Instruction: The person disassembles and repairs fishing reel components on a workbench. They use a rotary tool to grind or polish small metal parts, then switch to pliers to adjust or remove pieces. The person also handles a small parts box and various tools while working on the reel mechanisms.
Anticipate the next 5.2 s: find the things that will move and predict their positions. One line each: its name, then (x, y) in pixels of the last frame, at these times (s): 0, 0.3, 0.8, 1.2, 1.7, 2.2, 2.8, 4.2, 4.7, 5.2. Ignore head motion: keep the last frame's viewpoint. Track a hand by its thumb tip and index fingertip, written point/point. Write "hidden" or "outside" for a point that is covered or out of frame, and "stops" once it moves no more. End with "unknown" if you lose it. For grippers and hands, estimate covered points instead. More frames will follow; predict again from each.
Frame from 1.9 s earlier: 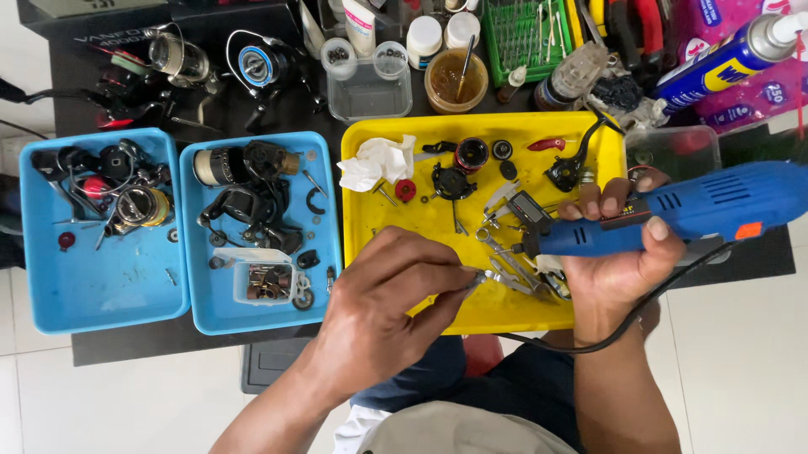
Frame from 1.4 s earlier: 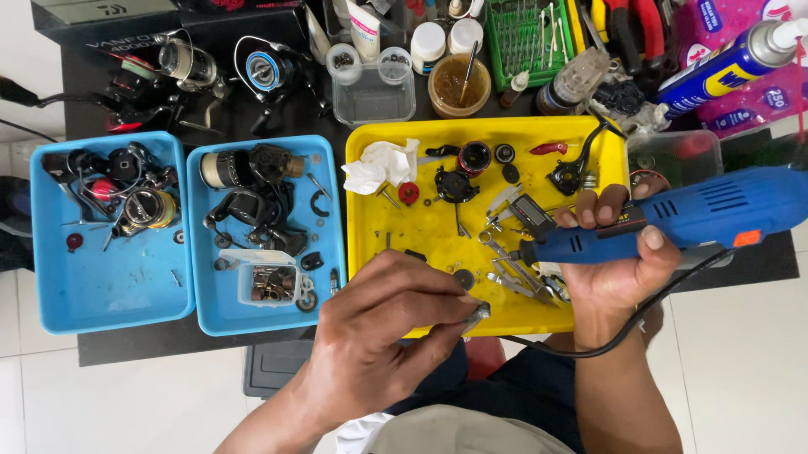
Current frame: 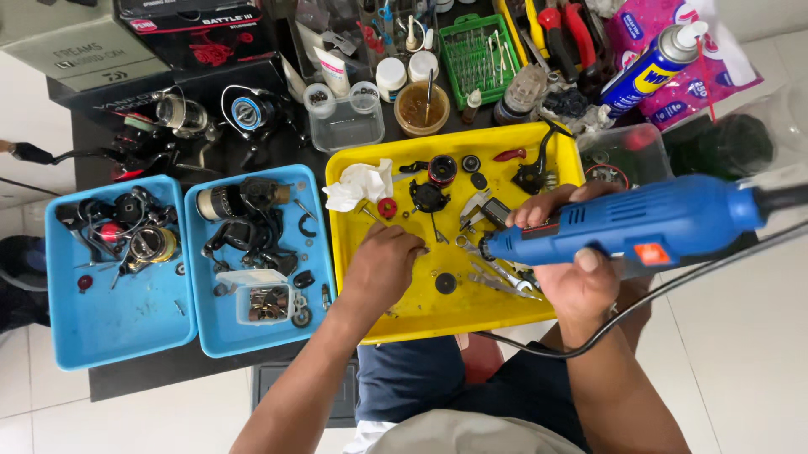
blue rotary tool: (625, 227) (542, 338) (421, 358) (400, 366) (436, 379) (459, 364) (450, 314) (454, 353) (455, 358) (450, 359)
silver wrench: (492, 266) (492, 266) (492, 266) (492, 266) (499, 273) (507, 283) (507, 277) hidden hidden hidden
thin grinding bit: hidden hidden (436, 247) (386, 268) (452, 285) (487, 267) (477, 219) (495, 256) (491, 254) (488, 252)
steel collet nut: hidden hidden (434, 259) (388, 282) (449, 301) (483, 282) (472, 233) (488, 271) (490, 275) (480, 274)
left hand: (422, 250)/(422, 245) (416, 241)/(424, 231) (426, 301)/(426, 273) (362, 307)/(425, 315) (437, 343)/(458, 327) (473, 318)/(475, 318) (486, 273)/(462, 258) (481, 301)/(481, 300) (483, 306)/(479, 309) (469, 305)/(475, 305)
right hand: (587, 253)/(574, 200) (487, 321)/(517, 266) (419, 391)/(391, 397) (489, 280)/(487, 258) (482, 282)/(483, 271) (543, 300)/(550, 289) (517, 247)/(511, 245) (500, 256)/(487, 236) (493, 269)/(491, 264) (491, 260)/(482, 252)

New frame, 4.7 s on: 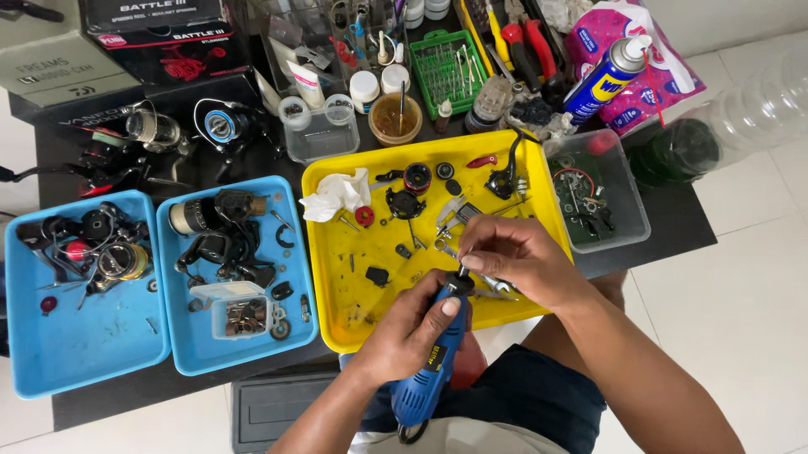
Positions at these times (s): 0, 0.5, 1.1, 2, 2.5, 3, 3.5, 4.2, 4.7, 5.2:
blue rotary tool: (432, 353) (427, 354) (426, 363) (421, 361) (428, 359) (425, 362) (426, 363) (404, 369) (398, 368) (384, 348)
thin grinding bit: (464, 251) (460, 248) (463, 263) (464, 258) (471, 258) (469, 258) (480, 236) hidden hidden (403, 254)
steel collet nut: (463, 271) (453, 270) (456, 283) (457, 277) (463, 278) (462, 276) (415, 252) (370, 230) (362, 233) (408, 243)
left hand: (457, 300)/(454, 305) (443, 300)/(450, 301) (445, 312)/(451, 313) (445, 313)/(449, 322) (454, 307)/(459, 306) (450, 309)/(457, 316) (450, 310)/(454, 317) (419, 312)/(432, 317) (411, 315)/(427, 316) (396, 294)/(393, 275)
right hand: (465, 264)/(463, 261) (463, 255)/(454, 249) (458, 297)/(429, 256) (466, 253)/(455, 230) (463, 289)/(467, 273) (472, 285)/(444, 263) (486, 215)/(479, 214) (373, 234)/(379, 226) (360, 236)/(355, 224) (412, 238)/(409, 228)

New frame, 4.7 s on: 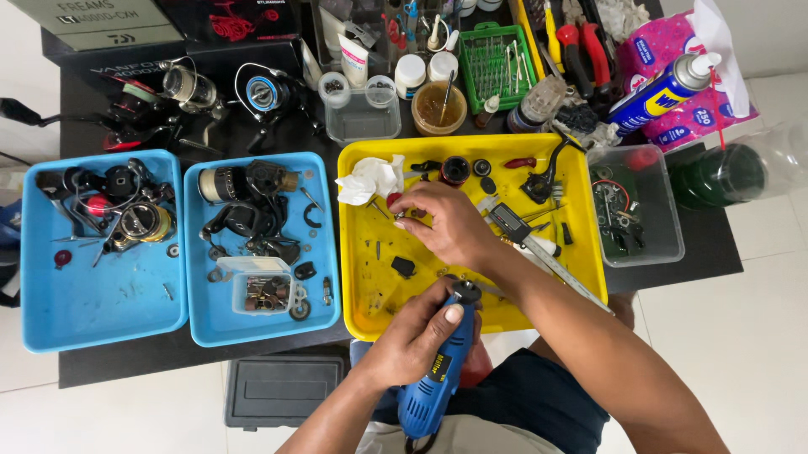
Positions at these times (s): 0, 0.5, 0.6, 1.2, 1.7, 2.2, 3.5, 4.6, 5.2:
blue rotary tool: (438, 361) (422, 339) (424, 333) (436, 330) (433, 338) (405, 318) (414, 326) (407, 351) (394, 361)
thin grinding bit: hidden (444, 246) (450, 253) (453, 243) (464, 210) hidden hidden (368, 225) (368, 225)
steel collet nut: (399, 219) (451, 234) (458, 241) (446, 251) (461, 226) hidden (412, 255) hidden (404, 295)
left hand: (458, 308)/(468, 311) (441, 286)/(434, 266) (440, 277)/(428, 269) (450, 269)/(452, 277) (439, 284)/(444, 295) (383, 247)/(390, 256) (411, 257)/(410, 258) (420, 287)/(422, 286) (398, 297)/(399, 300)
right hand: (397, 222)/(393, 209) (456, 231)/(453, 220) (463, 241)/(462, 228) (450, 259)/(445, 228) (460, 223)/(456, 196) (402, 216)/(391, 201) (413, 245)/(412, 244) (423, 281)/(408, 275) (397, 229)/(397, 228)

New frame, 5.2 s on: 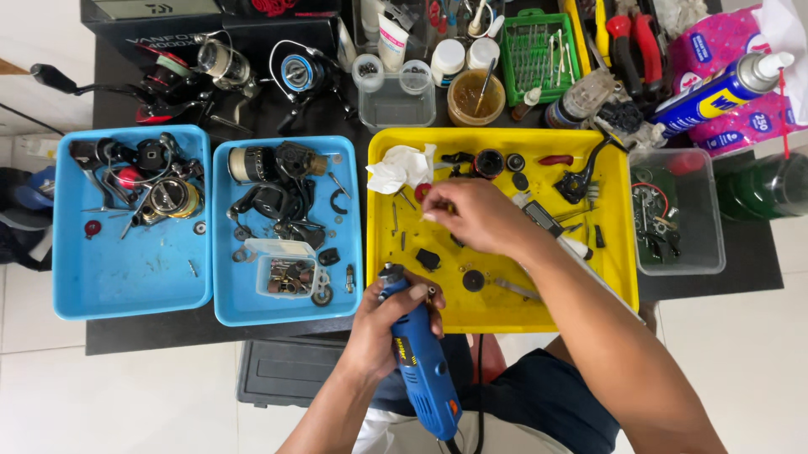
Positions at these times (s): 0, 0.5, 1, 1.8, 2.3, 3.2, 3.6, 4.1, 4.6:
blue rotary tool: (418, 356) (410, 356) (422, 344) (427, 327) (458, 329) (524, 368) (506, 365) (485, 365) (488, 378)
steel collet nut: (432, 290) (423, 292) (439, 274) (456, 262) (501, 277) hidden hidden (544, 322) (545, 335)
small brass collet: hidden hidden hidden hidden (512, 215) (537, 263) (552, 293) (499, 286) (501, 303)
left hand: (426, 292)/(426, 294) (413, 298)/(410, 298) (424, 279)/(428, 283) (431, 268)/(444, 269) (476, 288)/(490, 286) (590, 348)/(596, 343) (566, 347)/(570, 343) (525, 330)/(536, 324) (527, 350)/(534, 348)
right hand: (427, 222)/(426, 221) (429, 216)/(421, 202) (495, 252)/(484, 243) (484, 209)/(491, 193) (521, 204)/(521, 204) (596, 280)/(572, 290) (569, 300)/(533, 281) (538, 302)/(521, 285) (520, 241)/(513, 236)

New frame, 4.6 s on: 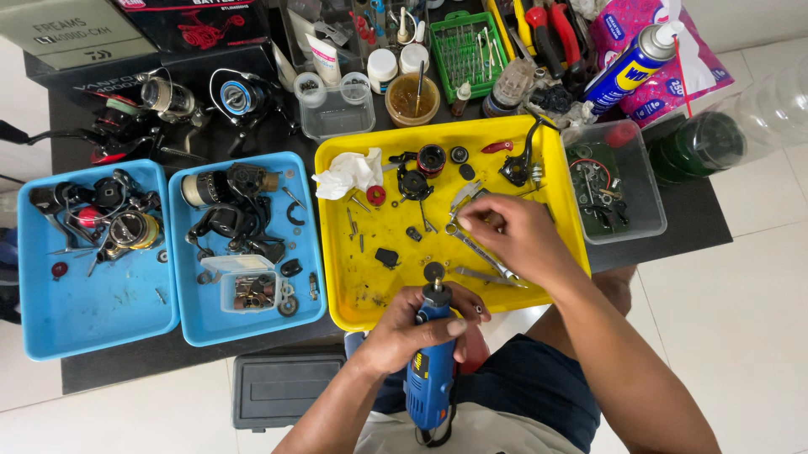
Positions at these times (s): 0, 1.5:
blue rotary tool: (431, 357) (463, 371)
steel collet nut: (480, 309) (522, 352)
small brass collet: (437, 285) (481, 345)
left hand: (463, 325)/(473, 323) (509, 386)/(510, 372)
right hand: (459, 227)/(456, 223) (512, 322)/(502, 307)

